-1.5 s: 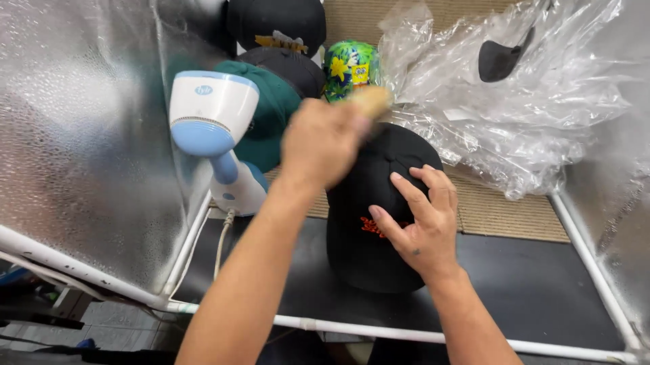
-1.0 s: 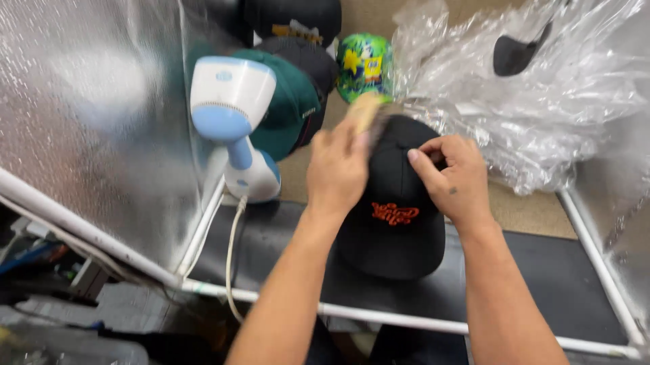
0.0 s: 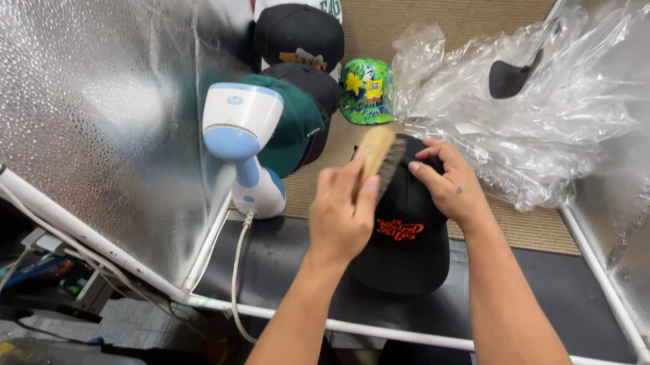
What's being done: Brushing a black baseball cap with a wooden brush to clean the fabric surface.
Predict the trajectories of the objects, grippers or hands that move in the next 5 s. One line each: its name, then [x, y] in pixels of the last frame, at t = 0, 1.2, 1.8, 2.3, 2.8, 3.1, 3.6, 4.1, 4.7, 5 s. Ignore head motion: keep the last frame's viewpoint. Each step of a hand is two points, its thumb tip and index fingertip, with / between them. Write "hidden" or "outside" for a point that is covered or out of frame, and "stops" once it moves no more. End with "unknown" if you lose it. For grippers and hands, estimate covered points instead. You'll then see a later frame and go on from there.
wooden brush: [377, 162] [415, 166] [378, 155] [396, 135] [409, 122] [451, 159] [457, 216] [444, 180] [340, 257] [390, 263]
left hand: [374, 178]/[363, 159] [402, 174]/[385, 139] [419, 214]/[408, 191] [405, 180]/[402, 172] [395, 175]/[394, 173] [394, 171]/[392, 170] [386, 142]/[387, 143] [383, 139]/[387, 136] stops
right hand: [412, 162]/[419, 155] [434, 184]/[453, 170] [395, 166]/[381, 152] [405, 125]/[403, 126] [423, 114]/[412, 113] [459, 152]/[457, 156] [466, 205]/[463, 199] [447, 213]/[441, 198] [342, 286]/[337, 259] [409, 293]/[396, 272]

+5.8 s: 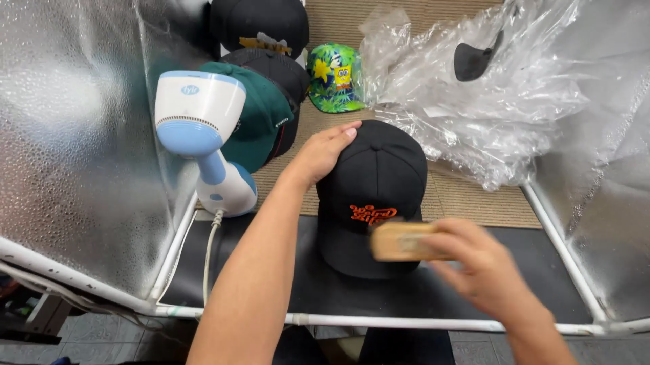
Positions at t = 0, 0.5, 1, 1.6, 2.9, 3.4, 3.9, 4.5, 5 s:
wooden brush: [408, 241] [382, 234] [443, 186] [428, 164] [419, 137] [403, 136] [380, 105] [389, 114] [364, 139]
left hand: [352, 131]/[361, 124] [352, 131]/[362, 123] [353, 132]/[359, 122] [355, 134]/[360, 125] [346, 129]/[356, 119] [403, 137]/[390, 101] [377, 107]/[391, 103] [382, 113]/[384, 113] [361, 166]/[360, 148]
right hand: [432, 261]/[426, 241] [403, 242]/[402, 238] [437, 212]/[455, 205] [431, 179]/[441, 164] [432, 136]/[429, 137] [406, 144]/[412, 125] [381, 201]/[399, 180] [380, 204]/[397, 184] [403, 108]/[402, 106]

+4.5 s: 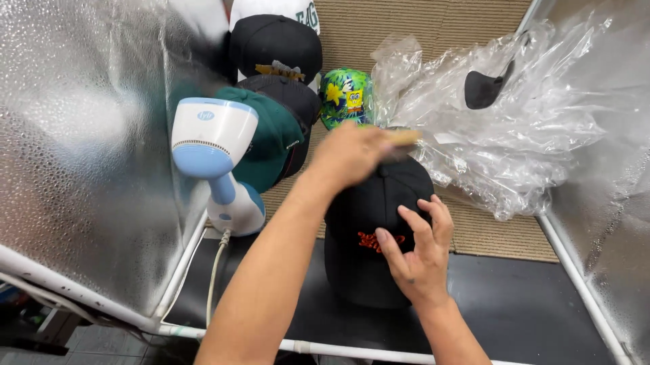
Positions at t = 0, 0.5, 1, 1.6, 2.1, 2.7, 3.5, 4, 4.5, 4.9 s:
wooden brush: [394, 141] [365, 170] [362, 202] [303, 210] [298, 209] [516, 327] [486, 283] [482, 262] stops
left hand: [387, 140]/[389, 139] [363, 194]/[363, 175] [368, 226]/[358, 198] [309, 231]/[280, 204] [307, 233]/[273, 207] [360, 308]/[341, 265] [336, 289]/[329, 264] [320, 252]/[313, 233] [346, 176]/[315, 187] [349, 176]/[319, 183]
right hand: [384, 231]/[401, 211] [409, 134]/[408, 132] [377, 143]/[372, 145] [379, 146]/[375, 151] [392, 137]/[397, 156] [493, 285]/[497, 274] [500, 228]/[510, 240] [505, 223]/[520, 237] [409, 179]/[426, 187] [403, 173]/[418, 186]

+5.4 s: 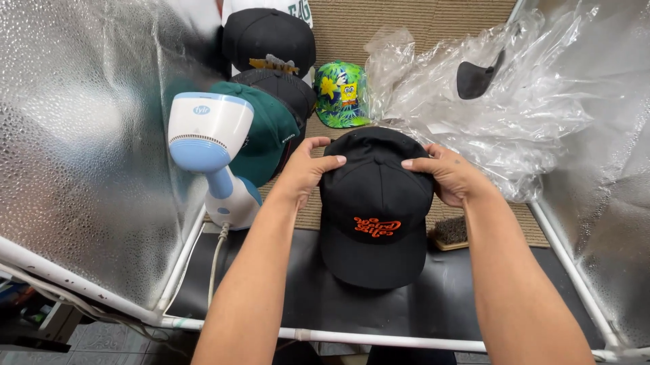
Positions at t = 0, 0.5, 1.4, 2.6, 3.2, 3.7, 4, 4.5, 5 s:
black cap with orange lettering: [375, 207] [376, 209] [370, 216] [367, 251] [377, 261] [385, 266] [385, 257] [379, 258] [388, 252]
wooden brush: [451, 233] [451, 233] [451, 233] [451, 233] [451, 233] [466, 244] [466, 253] [393, 219] [323, 255]
left hand: [346, 159]/[327, 139] [350, 166]/[331, 133] [332, 186]/[323, 191] [337, 227]/[356, 232] [333, 251]/[337, 242] [338, 269]/[331, 242] [358, 284]/[340, 249] [359, 292]/[352, 265] [352, 289]/[342, 261]
right hand: [403, 165]/[412, 156] [404, 169]/[411, 145] [399, 170]/[407, 176] [415, 253]/[393, 231] [440, 241]/[407, 206] [468, 244]/[477, 235] [491, 249]/[526, 225] [404, 224]/[414, 193] [366, 262]/[363, 229]

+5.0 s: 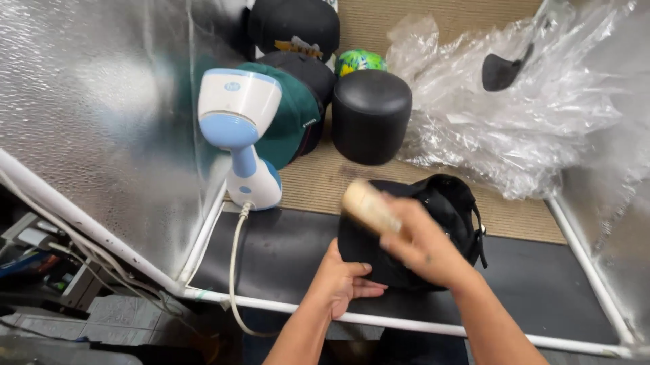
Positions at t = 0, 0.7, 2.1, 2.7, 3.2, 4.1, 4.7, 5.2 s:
black cap with orange lettering: [406, 233] [404, 213] [407, 211] [398, 228] [401, 226] [400, 227] [397, 226] [405, 211]
wooden brush: [374, 210] [359, 241] [365, 235] [382, 196] [373, 208] [379, 203] [406, 183] [367, 234]
left hand: [369, 267]/[359, 241] [370, 258]/[373, 242] [370, 258]/[360, 240] [368, 258]/[360, 247] [369, 258]/[363, 243] [369, 259]/[360, 249] [368, 258]/[360, 244] [369, 258]/[366, 244]
right hand: [385, 241]/[384, 210] [378, 260]/[360, 223] [377, 258]/[370, 221] [385, 225]/[397, 199] [377, 235]/[391, 212] [385, 236]/[395, 207] [403, 209]/[426, 194] [379, 258]/[379, 224]

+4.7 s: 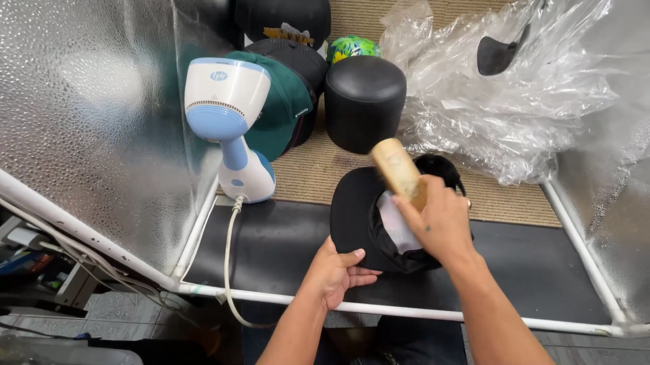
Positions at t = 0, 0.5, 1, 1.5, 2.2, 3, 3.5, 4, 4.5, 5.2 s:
black cap with orange lettering: [392, 217] [399, 202] [392, 217] [401, 201] [400, 202] [391, 220] stops
wooden brush: [399, 173] [359, 228] [405, 171] [354, 231] [355, 238] [396, 176] [367, 202] [379, 188] [383, 179] [389, 171]
left hand: [363, 250]/[355, 237] [364, 250]/[361, 237] [364, 250]/[350, 233] [366, 251]/[369, 241] [367, 250]/[371, 240] [365, 252]/[357, 236] [366, 252]/[356, 239] [365, 253]/[357, 235] stops
right hand: [397, 200]/[420, 184] [374, 251]/[374, 216] [401, 196]/[426, 179] [367, 257]/[371, 224] [368, 260]/[371, 229] [399, 200]/[417, 187] [376, 232]/[390, 209] [384, 215]/[405, 198] [384, 207]/[414, 195] [387, 199]/[413, 190]

